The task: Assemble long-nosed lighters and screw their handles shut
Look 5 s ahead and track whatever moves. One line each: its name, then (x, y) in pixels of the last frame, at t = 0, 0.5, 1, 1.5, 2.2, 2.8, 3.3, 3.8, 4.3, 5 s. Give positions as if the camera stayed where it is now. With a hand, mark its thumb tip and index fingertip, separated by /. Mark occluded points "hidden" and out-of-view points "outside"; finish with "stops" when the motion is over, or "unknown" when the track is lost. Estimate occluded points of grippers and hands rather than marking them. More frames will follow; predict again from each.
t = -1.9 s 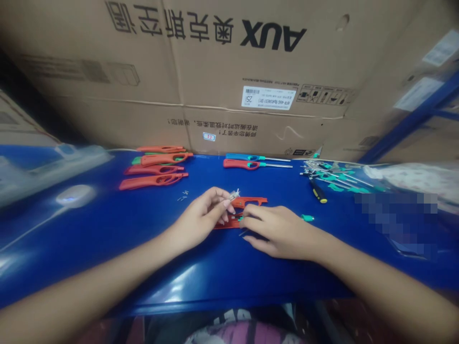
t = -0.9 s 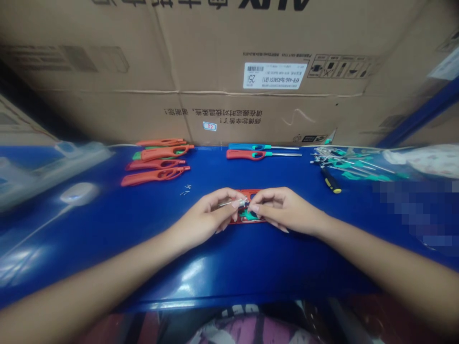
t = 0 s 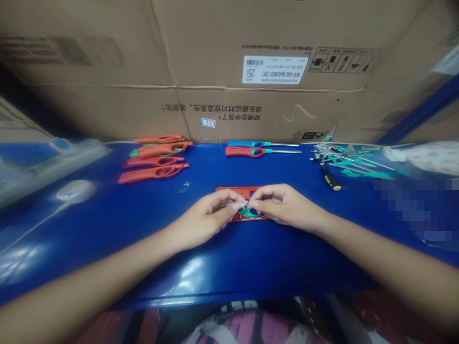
left hand: (246, 205)/(245, 207) (246, 208)/(246, 211) (244, 208)/(244, 212) (244, 209)/(243, 213) (244, 209)/(245, 215) (244, 204)/(239, 216) (244, 207)/(239, 218) (244, 206)/(239, 216) (245, 207)/(239, 217) (243, 208)/(244, 213)

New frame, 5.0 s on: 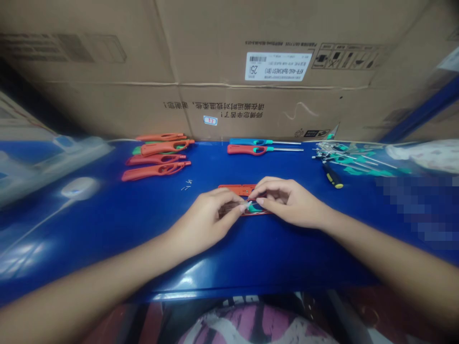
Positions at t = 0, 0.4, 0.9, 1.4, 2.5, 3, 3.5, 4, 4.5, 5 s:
small white lighter mechanism with thin rod: (248, 204) (242, 210) (240, 210) (239, 212) (239, 211) (241, 211) stops
left hand: (246, 205)/(247, 210) (240, 211)/(240, 208) (236, 212)/(237, 210) (228, 212)/(232, 210) (225, 213)/(233, 210) (231, 213)/(233, 212) (233, 212)/(236, 212) (233, 212)/(236, 214) (232, 213)/(235, 212) (235, 216)/(237, 209)
right hand: (256, 202)/(252, 203) (259, 217)/(244, 201) (260, 214)/(249, 202) (261, 214)/(263, 212) (266, 211)/(263, 215) (259, 212)/(265, 215) (258, 212)/(252, 206) (258, 224)/(246, 211) (263, 209)/(251, 206) (262, 208)/(259, 208)

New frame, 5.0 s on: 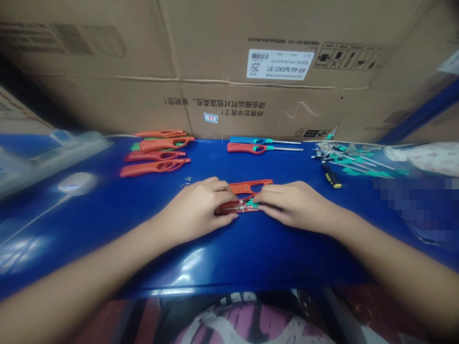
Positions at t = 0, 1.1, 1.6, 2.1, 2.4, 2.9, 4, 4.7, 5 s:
red long-nosed lighter: (244, 206) (248, 206) (249, 208) (248, 209) (248, 206) (248, 206) (245, 200) (248, 192) (247, 183)
red handle cover half: (243, 186) (246, 188) (247, 193) (246, 197) (247, 203) (247, 203) (243, 198) hidden hidden
left hand: (234, 213)/(237, 207) (239, 209)/(241, 202) (236, 200)/(242, 189) (239, 208)/(243, 194) (236, 213)/(237, 206) (235, 214)/(236, 207) (234, 207)/(239, 195) (237, 200)/(242, 188) (235, 192)/(235, 179)
right hand: (261, 206)/(258, 206) (271, 190)/(270, 189) (267, 190)/(266, 191) (265, 202)/(257, 190) (263, 211)/(256, 198) (261, 211)/(255, 200) (256, 204)/(251, 192) (258, 195)/(259, 189) (265, 188)/(273, 185)

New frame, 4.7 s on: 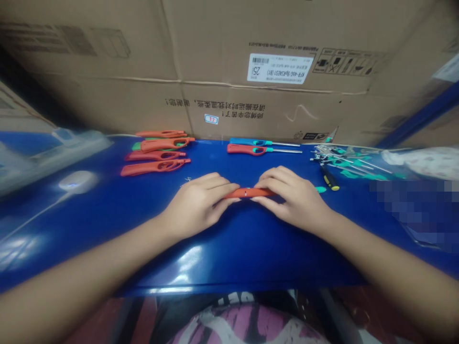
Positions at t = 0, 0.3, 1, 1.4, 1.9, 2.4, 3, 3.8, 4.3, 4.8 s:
red long-nosed lighter: (247, 193) (246, 184) (244, 189) (244, 195) (245, 197) (245, 183) (243, 191) (242, 183) (239, 189) (242, 192)
left hand: (236, 200)/(241, 188) (234, 192)/(234, 179) (237, 198)/(239, 178) (238, 202)/(241, 187) (240, 206)/(244, 197) (234, 191)/(236, 185) (234, 200)/(239, 190) (229, 191)/(237, 184) (237, 197)/(231, 201) (234, 204)/(237, 199)
right hand: (257, 196)/(258, 190) (264, 189)/(271, 186) (264, 187)/(266, 197) (256, 204)/(250, 192) (257, 203)/(252, 197) (268, 185)/(268, 180) (262, 192)/(263, 190) (272, 182)/(264, 177) (270, 187)/(263, 184) (271, 191)/(264, 190)

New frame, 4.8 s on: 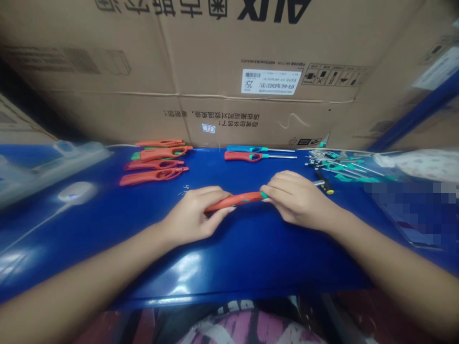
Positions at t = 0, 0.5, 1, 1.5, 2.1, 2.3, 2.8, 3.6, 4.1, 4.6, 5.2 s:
red long-nosed lighter: (240, 199) (242, 187) (242, 191) (243, 194) (244, 197) (243, 202) (247, 205) (249, 206) (250, 207) (244, 211) (246, 212)
black and yellow screwdriver: (323, 183) (323, 183) (323, 183) (323, 183) (323, 183) (323, 183) (323, 171) (323, 150) (291, 157) (200, 170) (191, 166)
left hand: (232, 210)/(235, 206) (231, 198)/(229, 181) (235, 202)/(228, 196) (234, 197)/(229, 205) (238, 209)/(238, 192) (235, 209)/(238, 195) (228, 210)/(235, 198) (226, 211)/(234, 202) (230, 213)/(237, 204) (231, 222)/(240, 213) (231, 222)/(239, 212)
right hand: (267, 197)/(261, 196) (275, 183)/(267, 180) (267, 191)/(264, 187) (267, 193)/(265, 191) (266, 188)/(275, 198) (263, 197)/(272, 204) (287, 178)/(292, 175) (330, 140)/(340, 154) (294, 138)/(291, 150) (201, 168)/(204, 166) (191, 164)/(195, 162)

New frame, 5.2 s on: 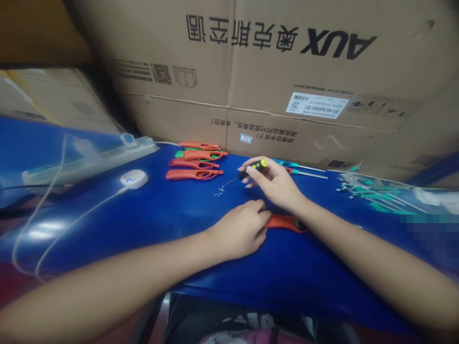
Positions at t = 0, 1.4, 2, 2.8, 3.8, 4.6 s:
red long-nosed lighter: (281, 222) (302, 224) (302, 225) (298, 225) (293, 225) (297, 226)
black and yellow screwdriver: (250, 171) (326, 190) (324, 191) (337, 197) (337, 205) (340, 196)
left hand: (266, 229)/(273, 221) (290, 227)/(289, 217) (287, 225)/(288, 224) (285, 233)/(284, 233) (284, 236)/(282, 236) (281, 228)/(282, 231)
right hand: (246, 169)/(244, 168) (333, 172)/(327, 182) (331, 173)/(325, 183) (344, 182)/(334, 186) (320, 221)/(349, 182) (321, 209)/(356, 172)

